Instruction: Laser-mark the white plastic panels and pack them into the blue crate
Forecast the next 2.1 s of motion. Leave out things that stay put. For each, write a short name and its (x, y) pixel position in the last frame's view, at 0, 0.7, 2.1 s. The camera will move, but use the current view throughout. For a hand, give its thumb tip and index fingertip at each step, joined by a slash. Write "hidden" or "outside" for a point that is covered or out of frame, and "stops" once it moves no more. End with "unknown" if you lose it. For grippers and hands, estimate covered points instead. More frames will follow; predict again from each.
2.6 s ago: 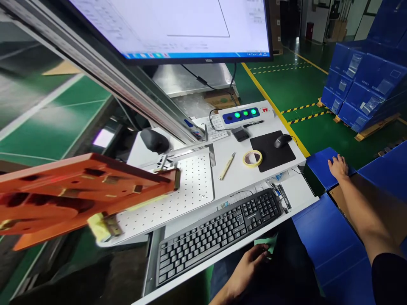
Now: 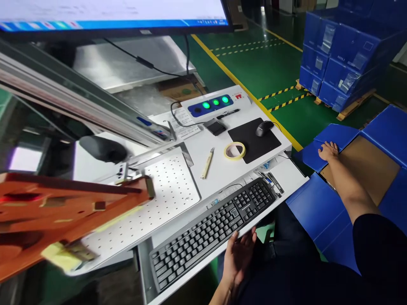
blue plastic crate with flaps: (357, 182) (363, 189) hidden
left hand: (240, 233)/(244, 229) (240, 233)/(243, 231) (279, 258)/(282, 248)
right hand: (318, 151)/(322, 146) (315, 186)/(310, 164) unknown

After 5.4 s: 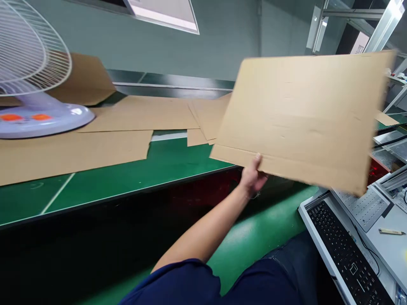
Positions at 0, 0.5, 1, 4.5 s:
brown cardboard sheet: (302, 119) hidden hidden (253, 139)

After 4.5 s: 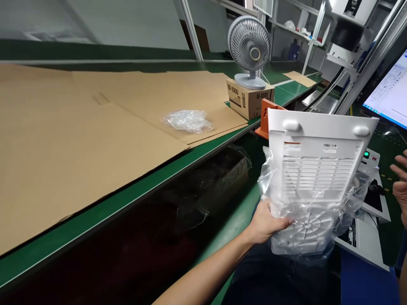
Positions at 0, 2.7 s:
white plastic vented panel: (315, 174) (184, 52)
clear plastic bag: (312, 222) (376, 225)
left hand: (296, 220)/(291, 203) (241, 166)/(253, 160)
right hand: (383, 185)/outside (337, 206)/(345, 183)

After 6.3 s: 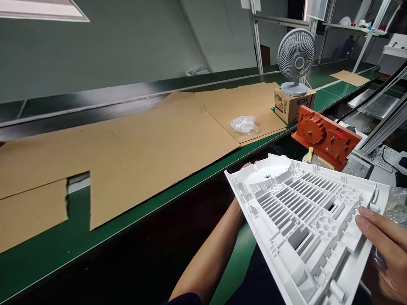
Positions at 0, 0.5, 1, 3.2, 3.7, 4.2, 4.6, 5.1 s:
white plastic vented panel: (305, 216) (302, 190) (313, 138) (321, 138) stops
clear plastic bag: (396, 208) (400, 203) (345, 217) hidden hidden outside (327, 303) (297, 260)
right hand: (356, 230)/(356, 223) (348, 204)/(352, 191) (344, 165)/(350, 171) unknown

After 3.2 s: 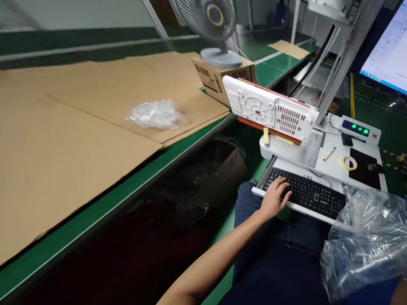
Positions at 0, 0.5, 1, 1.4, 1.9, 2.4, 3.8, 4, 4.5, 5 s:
clear plastic bag: hidden hidden outside (304, 250) (272, 233) (258, 213) (299, 222) (298, 216) (316, 184) (312, 155)
left hand: (290, 193)/(291, 186) (328, 215)/(323, 200) outside/(352, 252) (289, 240)/(293, 230) (276, 235)/(285, 219) (225, 212)/(232, 195) (296, 234)/(291, 219) (289, 227)/(285, 218) (253, 161)/(249, 160) (238, 102)/(222, 94)

